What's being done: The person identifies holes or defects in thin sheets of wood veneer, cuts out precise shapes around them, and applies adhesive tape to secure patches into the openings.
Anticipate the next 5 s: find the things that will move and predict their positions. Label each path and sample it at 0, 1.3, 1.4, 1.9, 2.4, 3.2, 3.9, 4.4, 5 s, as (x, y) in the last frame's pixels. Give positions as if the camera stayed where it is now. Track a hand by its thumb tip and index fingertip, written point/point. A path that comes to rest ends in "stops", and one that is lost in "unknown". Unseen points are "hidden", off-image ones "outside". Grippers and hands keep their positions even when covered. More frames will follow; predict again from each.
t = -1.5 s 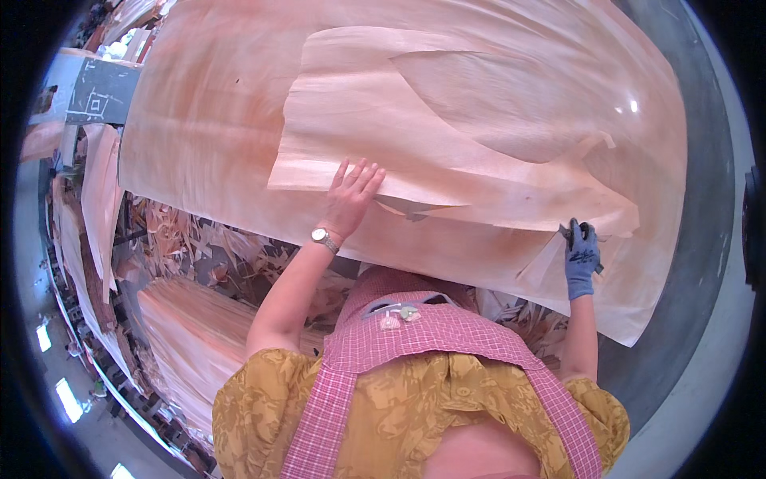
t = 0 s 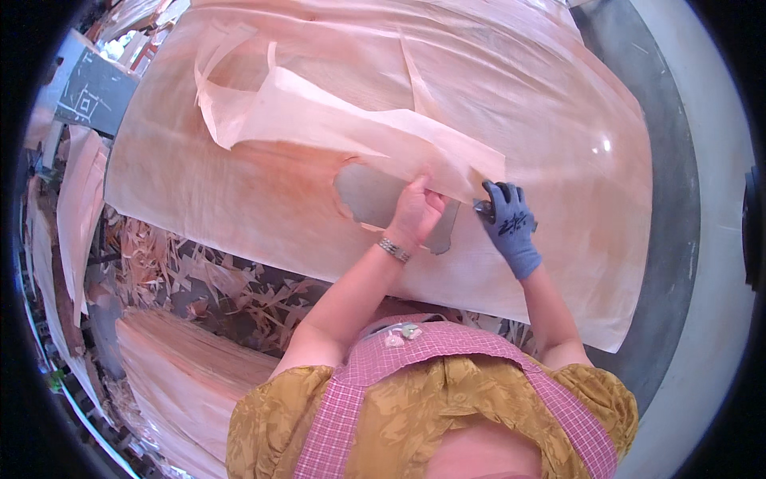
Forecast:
large irregular veneer offcut: (359, 134) (369, 197) (366, 199) (370, 192) (370, 192) (363, 189) (360, 183) stops
utility knife: (488, 211) (494, 260) (492, 262) (480, 273) (463, 262) (417, 225) (351, 178) (308, 160) (385, 243)
left hand: (424, 165)/(433, 159) (279, 192)/(276, 186) (276, 188)/(272, 184) (278, 164)/(274, 162) (280, 158)/(272, 161) (325, 191)/(308, 182) (290, 164)/(283, 146) (288, 162)/(295, 141) (314, 169)/(292, 141)
right hand: (480, 209)/(488, 182) (484, 256)/(477, 240) (480, 259)/(473, 243) (469, 269)/(462, 253) (442, 266)/(445, 232) (395, 228)/(392, 197) (356, 189)/(349, 175) (319, 179)/(322, 164) (395, 252)/(398, 240)

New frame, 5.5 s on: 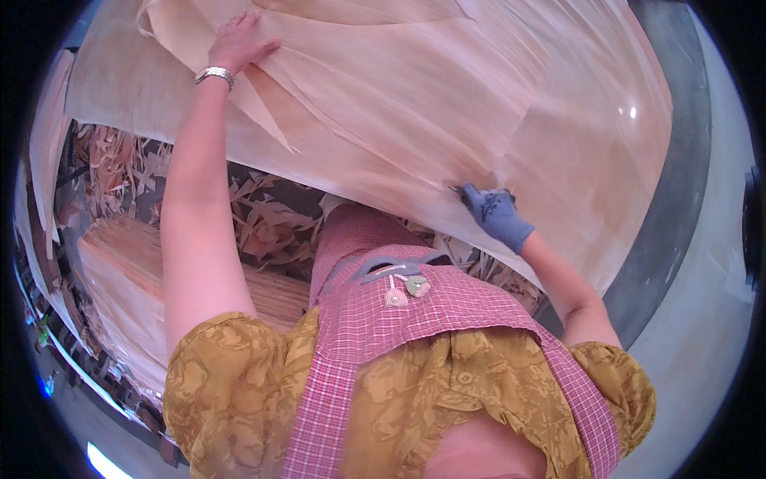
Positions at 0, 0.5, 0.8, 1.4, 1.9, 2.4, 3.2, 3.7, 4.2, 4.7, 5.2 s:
large irregular veneer offcut: (347, 72) (347, 72) (347, 72) (347, 72) (347, 72) (347, 72) (347, 72) (347, 72) (292, 25) (310, 30) (286, 25)
utility knife: (467, 194) (459, 100) (289, 26) (345, 33) (377, 34) (439, 45) (488, 129) (461, 202) (494, 169) (521, 59) (430, 20)
left hand: (275, 40)/(255, 11) (282, 43)/(258, 15) (285, 43)/(253, 2) (297, 43)/(277, 13) (355, 48)/(332, 10) (423, 73)/(413, 18) (476, 124)/(488, 100) unknown
right hand: (472, 200)/(468, 192) (463, 113)/(460, 103) (298, 32)/(304, 23) (351, 39)/(359, 34) (388, 40)/(395, 36) (450, 52)/(451, 48) (484, 147)/(494, 141) (456, 213)/(466, 209) (492, 179)/(505, 166) (510, 64)/(524, 57) (411, 26)/(411, 33)

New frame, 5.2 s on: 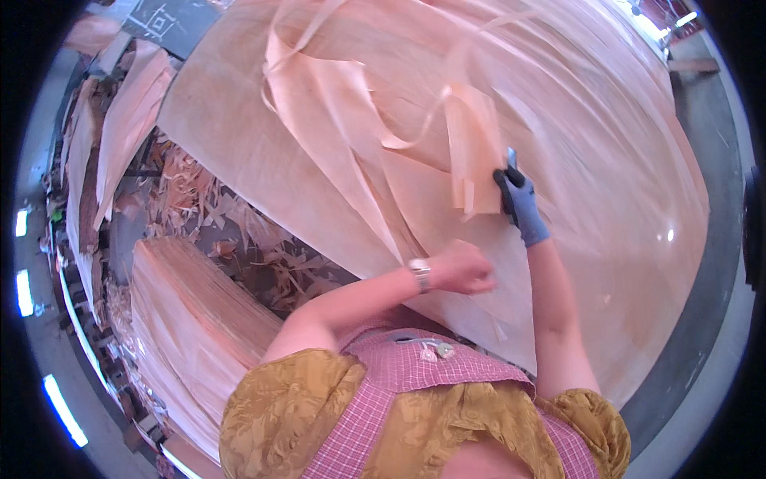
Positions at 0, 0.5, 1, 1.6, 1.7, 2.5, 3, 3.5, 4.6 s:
large irregular veneer offcut: (389, 141) (375, 134) outside (373, 30) stops
utility knife: (512, 168) (514, 172) (547, 138) (428, 238) (435, 238) (536, 299) (414, 252) (478, 261) (473, 254)
teardrop-shaped veneer patch: (449, 234) (449, 234) (449, 234) (483, 233) (483, 230) (548, 235) (476, 230) (479, 235) (474, 230)
jagged veneer scrap: hidden hidden hidden hidden hidden (412, 158) (195, 147) stops
left hand: (486, 270)/(485, 263) (334, 74)/(296, 66) outside (371, 176)/(370, 174) (373, 174)/(372, 170) (375, 143)/(371, 142) (267, 130)/(256, 124) (393, 186)/(384, 191) (393, 174)/(384, 181)
right hand: (497, 173)/(495, 177) (499, 179)/(500, 183) (541, 139)/(539, 143) (421, 244)/(438, 229) (430, 241)/(442, 233) (529, 288)/(541, 284) (416, 256)/(436, 236) (466, 258)/(504, 260) (460, 249)/(496, 258)

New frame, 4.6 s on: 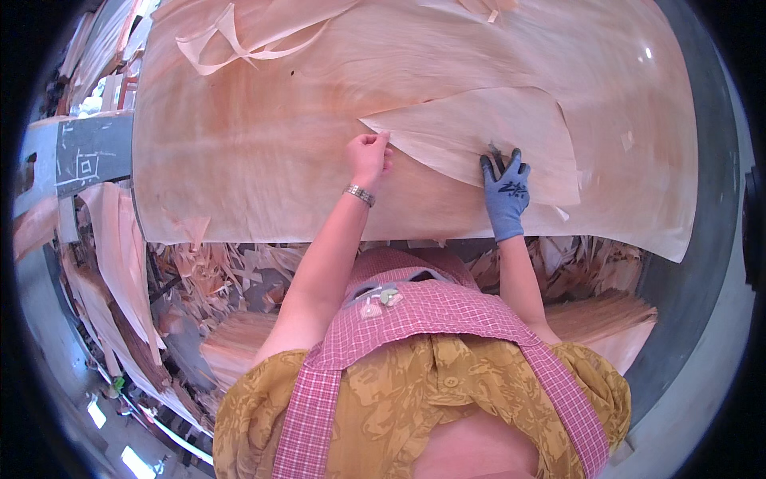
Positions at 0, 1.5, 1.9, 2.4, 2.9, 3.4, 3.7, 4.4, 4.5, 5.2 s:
utility knife: (498, 159) (551, 185) (607, 274) (520, 214) (489, 198) (407, 170) (298, 205) (162, 179) (156, 160) (166, 148)
teardrop-shaped veneer patch: (485, 138) (511, 131) (508, 137) (508, 137) (508, 137) (508, 137) (508, 137) (508, 137) (508, 137) hidden
white tape strip: hidden hidden hidden hidden hidden hidden hidden hidden (134, 134) (167, 84)
left hand: (386, 131)/(381, 142) (431, 184)/(427, 131) (429, 184)/(428, 131) (427, 184)/(427, 129) (383, 159)/(362, 123) (92, 183)/(96, 180) (67, 175)/(71, 172) (121, 171)/(125, 170) (130, 155)/(134, 155) (172, 105)/(173, 106)
right hand: (485, 161)/(519, 152) (540, 186)/(557, 172) (612, 267)/(621, 273) (518, 217)/(539, 198) (481, 193)/(489, 179) (399, 167)/(403, 165) (294, 204)/(296, 198) (162, 181)/(161, 176) (154, 161)/(156, 158) (167, 145)/(166, 144)

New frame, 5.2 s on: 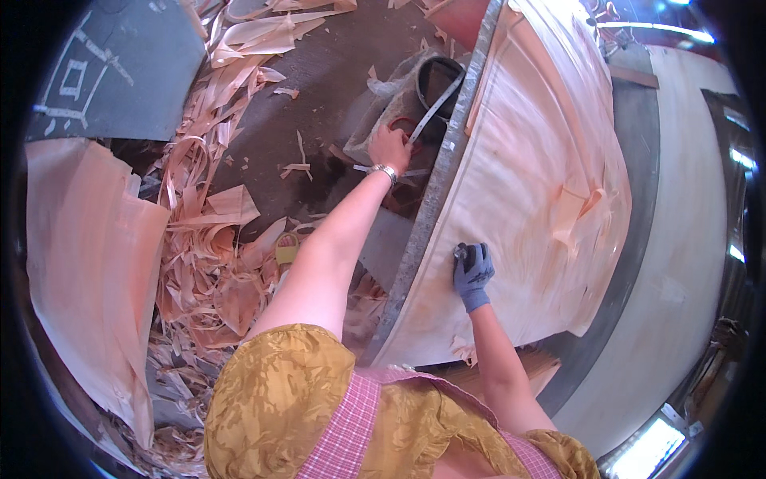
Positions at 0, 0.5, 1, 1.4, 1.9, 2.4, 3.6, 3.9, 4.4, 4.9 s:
utility knife: (462, 254) (474, 235) (391, 157) (398, 163) (395, 58) (384, 158) (356, 91) (315, 212) (352, 386) (398, 426)
white tape strip: (433, 110) (440, 109) (447, 67) outside outside (427, 112) outside (361, 73) (389, 388) (481, 396)
left hand: (410, 142)/(403, 140) (413, 129)/(410, 128) (425, 33)/(415, 42) outside (377, 24)/(374, 25) (431, 91)/(442, 90) outside (292, 222)/(282, 206) (421, 365)/(423, 349) (518, 350)/(521, 341)
right hand: (460, 248)/(467, 250) (469, 232)/(473, 230) (385, 158)/(390, 146) (424, 128)/(412, 137) (405, 45)/(398, 45) (385, 155)/(398, 156) (363, 94)/(362, 85) (302, 220)/(304, 196) (347, 388)/(347, 382) (402, 419)/(402, 418)

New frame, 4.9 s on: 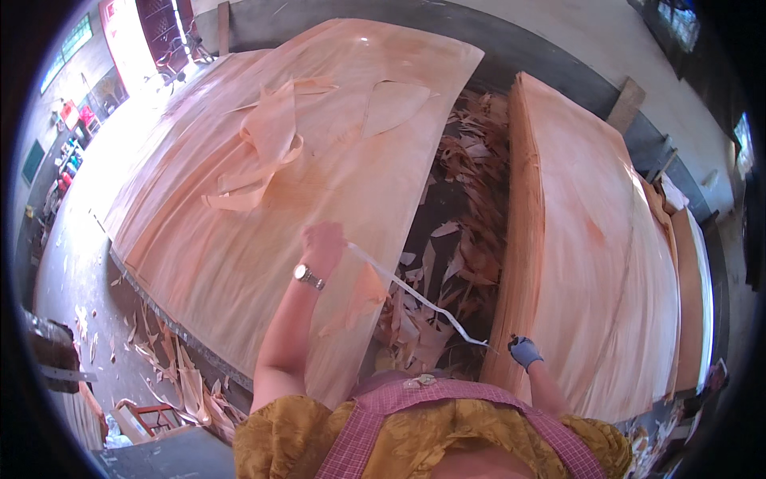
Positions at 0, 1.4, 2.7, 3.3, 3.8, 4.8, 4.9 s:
utility knife: (515, 344) (440, 126) (418, 109) (389, 123) (390, 129) stops
white tape strip: (416, 296) (422, 127) (402, 114) (363, 128) (364, 135) stops
left hand: (353, 248)/(341, 246) (396, 146)/(371, 134) (366, 141)/(358, 140) (357, 145)/(349, 136) stops
right hand: (505, 340)/(507, 337) (439, 124)/(436, 125) (416, 109)/(411, 112) (379, 124)/(378, 132) (382, 130)/(381, 136) stops

